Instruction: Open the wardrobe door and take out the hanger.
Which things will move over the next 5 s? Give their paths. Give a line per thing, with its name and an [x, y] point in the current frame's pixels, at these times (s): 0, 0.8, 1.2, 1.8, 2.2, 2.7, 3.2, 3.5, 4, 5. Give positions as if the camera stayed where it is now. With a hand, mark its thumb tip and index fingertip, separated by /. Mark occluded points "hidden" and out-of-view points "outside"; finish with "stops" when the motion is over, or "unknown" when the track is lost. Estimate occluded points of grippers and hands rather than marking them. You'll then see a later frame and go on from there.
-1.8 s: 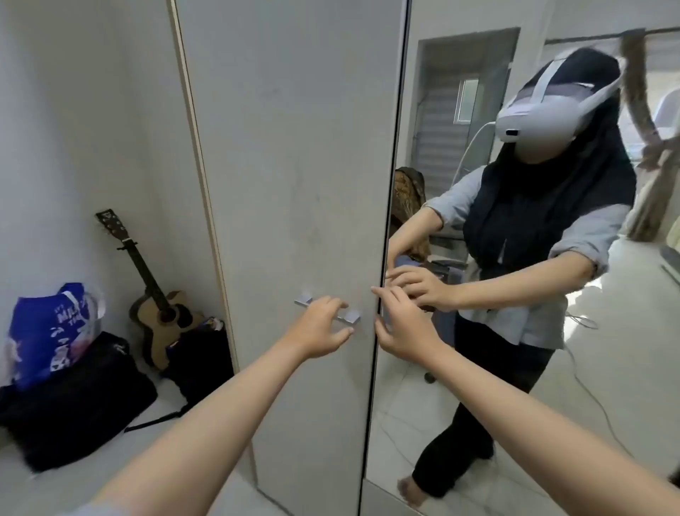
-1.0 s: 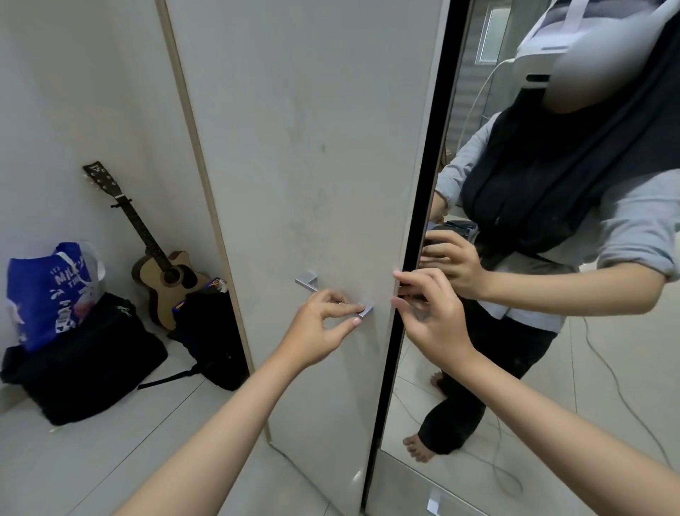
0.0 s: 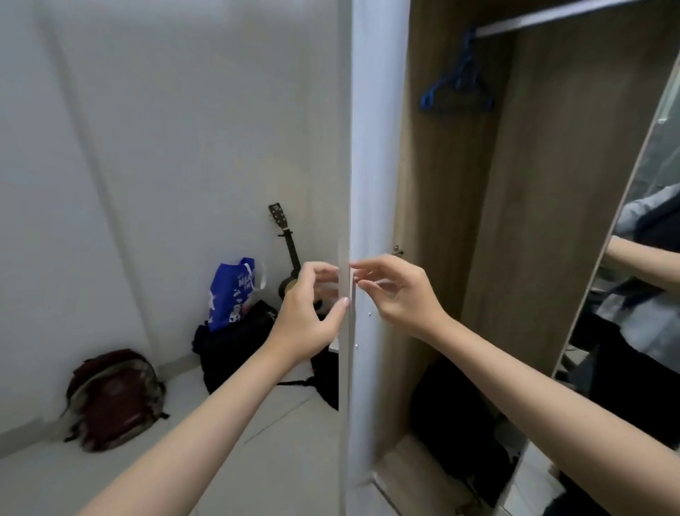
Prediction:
white wardrobe door: [367, 239] [329, 157] [319, 155] [315, 148] [327, 80] stops
blue plastic hanger: [461, 85] [461, 85] [461, 85] [461, 85] [461, 85] [461, 85] [469, 85] [470, 84] [472, 72] [421, 104]
left hand: [348, 299]/[340, 275] [264, 214]/[260, 147] [242, 206]/[240, 147] [253, 196]/[231, 152] [335, 160]/[326, 122] [428, 116]/[425, 88] [429, 98]/[433, 92] [429, 96]/[433, 92] [433, 92]/[436, 80] [338, 142]/[348, 118]
right hand: [362, 283]/[353, 264] [289, 214]/[287, 143] [269, 209]/[268, 145] [282, 189]/[281, 140] [360, 151]/[363, 119] [443, 107]/[452, 86] [444, 91]/[451, 71] [448, 85]/[449, 76] [454, 71]/[456, 60] [377, 120]/[382, 94]

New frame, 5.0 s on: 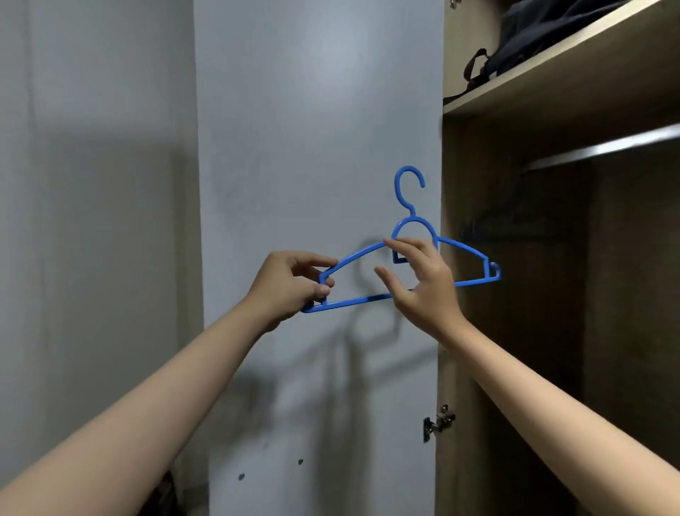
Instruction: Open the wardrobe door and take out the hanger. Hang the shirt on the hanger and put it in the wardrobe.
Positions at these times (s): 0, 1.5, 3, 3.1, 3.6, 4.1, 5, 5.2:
blue plastic hanger: [412, 261] hidden outside outside outside outside outside outside

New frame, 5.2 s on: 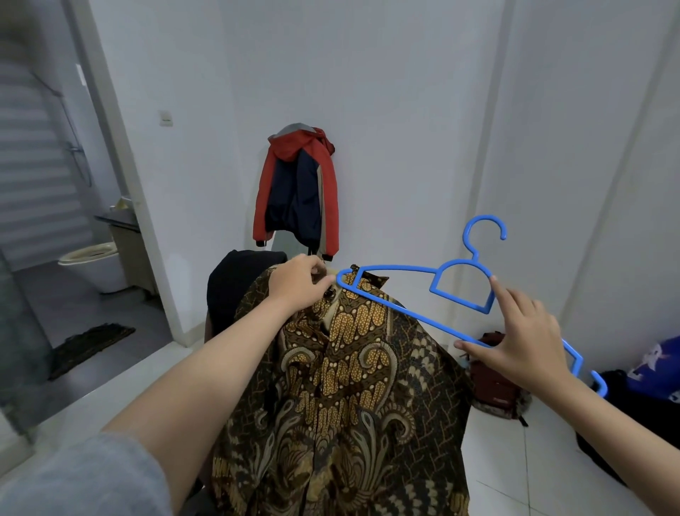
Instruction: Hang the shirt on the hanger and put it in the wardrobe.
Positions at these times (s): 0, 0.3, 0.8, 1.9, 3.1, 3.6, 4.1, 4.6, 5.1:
blue plastic hanger: [460, 302] [457, 300] [457, 299] [353, 255] [352, 241] [314, 254] [315, 251] [330, 249] [318, 261]
brown batik shirt: [340, 399] [339, 400] [338, 397] [321, 393] [291, 393] [291, 399] [299, 402] [296, 395] [282, 400]
left hand: [335, 274]/[326, 270] [310, 286]/[321, 273] [319, 296]/[320, 284] [308, 258]/[326, 207] [296, 205]/[312, 187] [253, 212]/[274, 196] [263, 200]/[277, 190] [262, 204]/[291, 197] [255, 215]/[278, 209]
right hand: [459, 340]/[491, 281] [451, 340]/[488, 278] [455, 344]/[488, 277] [358, 310]/[388, 223] [378, 378]/[372, 339] [464, 361]/[456, 307] [516, 363]/[496, 306] [495, 310]/[485, 275] [482, 335]/[481, 300]

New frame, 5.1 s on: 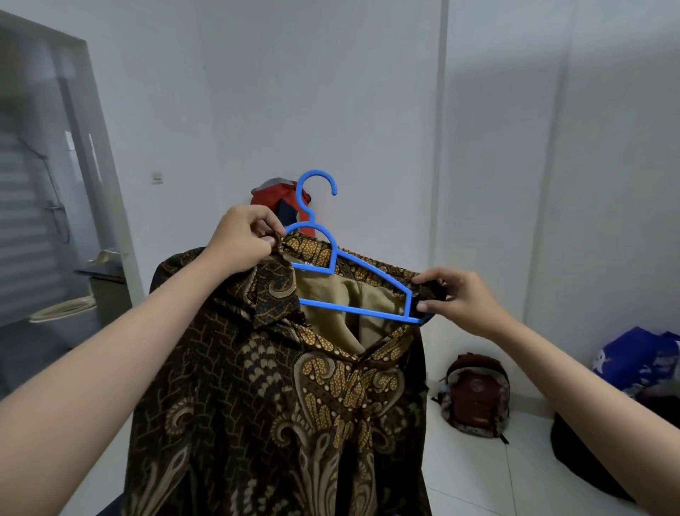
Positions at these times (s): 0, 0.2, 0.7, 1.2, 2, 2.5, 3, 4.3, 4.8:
blue plastic hanger: [308, 269] [293, 264] [331, 276] [336, 265] [345, 264] [360, 263] [358, 265] [368, 257] [441, 239]
brown batik shirt: [282, 394] [283, 391] [310, 394] [333, 382] [344, 381] [350, 367] [355, 360] [356, 379] [397, 418]
left hand: [266, 242]/[283, 237] [252, 240]/[268, 233] [291, 248]/[308, 242] [294, 244]/[309, 237] [274, 262]/[286, 253] [284, 256]/[294, 246] [325, 248]/[329, 229] [260, 269]/[271, 263] [260, 271]/[275, 264]
right hand: [417, 311]/[413, 288] [429, 306]/[428, 297] [390, 310]/[388, 307] [370, 279]/[383, 280] [357, 236]/[357, 224] [363, 234]/[354, 217] [357, 227]/[347, 216] [349, 257]/[356, 208] [420, 244]/[423, 170]

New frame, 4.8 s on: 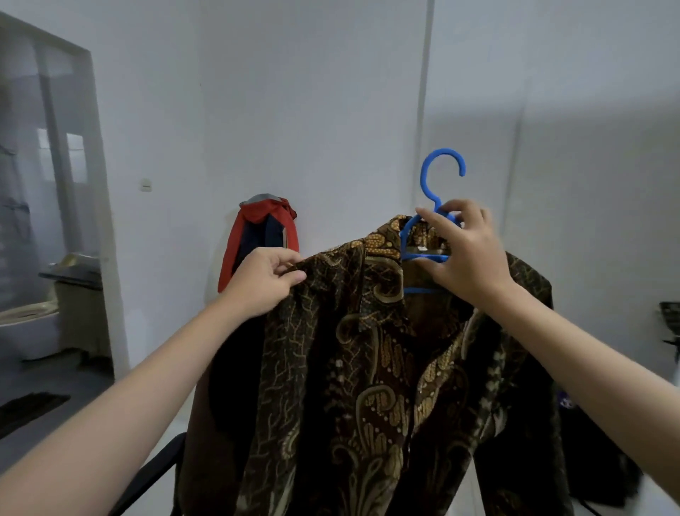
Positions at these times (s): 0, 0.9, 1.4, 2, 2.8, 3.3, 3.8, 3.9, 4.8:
blue plastic hanger: [431, 257] outside outside outside outside outside outside outside outside
brown batik shirt: [402, 378] outside outside outside outside outside outside outside outside
left hand: [304, 274]/[316, 269] outside outside outside outside outside outside outside outside
right hand: [417, 260]/[421, 211] outside outside outside outside outside outside outside outside

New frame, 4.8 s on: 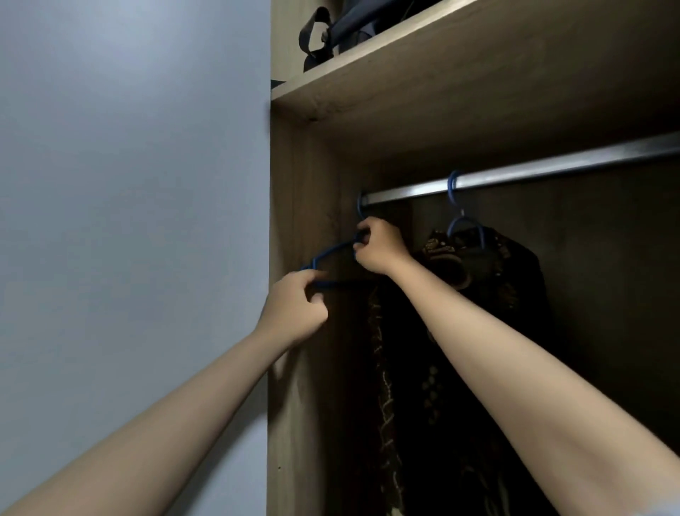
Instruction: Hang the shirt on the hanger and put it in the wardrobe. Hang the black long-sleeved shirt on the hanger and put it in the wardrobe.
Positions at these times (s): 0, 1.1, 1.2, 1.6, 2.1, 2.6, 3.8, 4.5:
blue plastic hanger: [364, 257] [374, 252] [375, 251] [363, 231] [295, 262] hidden hidden hidden
left hand: [323, 292]/[327, 266] [318, 271]/[309, 258] [318, 266]/[312, 254] [309, 265]/[310, 250] [151, 351]/[160, 318] unknown
right hand: [354, 246]/[359, 229] [352, 237]/[358, 227] [355, 236]/[359, 226] [344, 220]/[348, 207] [252, 250]/[263, 229] unknown

